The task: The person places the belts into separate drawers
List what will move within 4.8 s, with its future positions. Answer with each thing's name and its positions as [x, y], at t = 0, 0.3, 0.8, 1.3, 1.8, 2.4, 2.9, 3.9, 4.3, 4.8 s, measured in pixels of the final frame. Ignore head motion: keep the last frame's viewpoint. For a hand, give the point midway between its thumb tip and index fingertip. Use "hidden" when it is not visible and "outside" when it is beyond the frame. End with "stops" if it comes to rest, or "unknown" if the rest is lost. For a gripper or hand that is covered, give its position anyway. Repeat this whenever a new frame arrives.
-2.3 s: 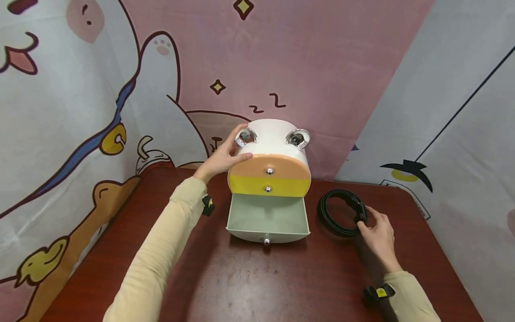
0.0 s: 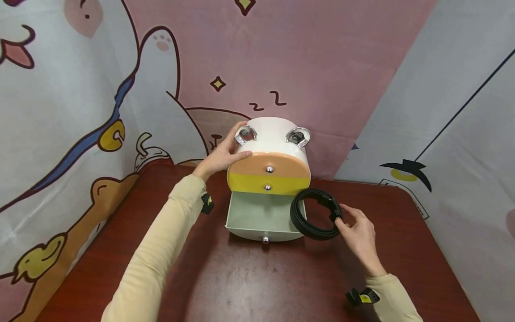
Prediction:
coiled black belt: [316, 214] [309, 215] [301, 215] [291, 215] [282, 216] [275, 214] [271, 211] [267, 212] stops
right hand: [346, 212] [339, 212] [330, 211] [319, 209] [308, 207] [299, 204] [295, 202] [287, 211] [286, 217] [282, 222]

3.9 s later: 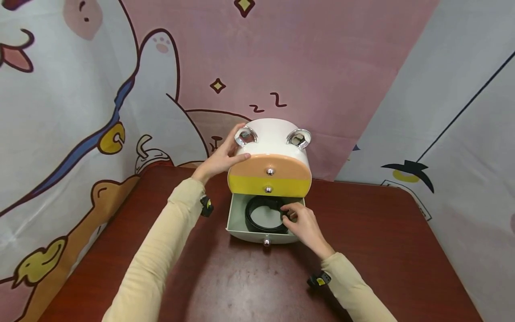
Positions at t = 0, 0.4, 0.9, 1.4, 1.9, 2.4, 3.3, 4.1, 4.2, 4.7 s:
right hand: [288, 214] [287, 219] [282, 224] [278, 229] [276, 238] [277, 243] [273, 247] [273, 241] stops

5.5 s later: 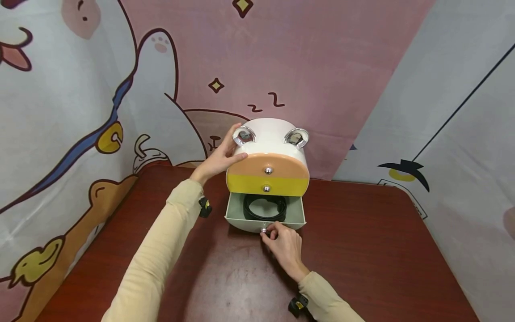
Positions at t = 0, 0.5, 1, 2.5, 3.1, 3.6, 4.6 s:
pale green drawer with silver knob: [265, 215] [265, 213] [266, 211] [266, 204] [266, 201] stops
right hand: [270, 233] [270, 229] [270, 224] [271, 212] [270, 208] stops

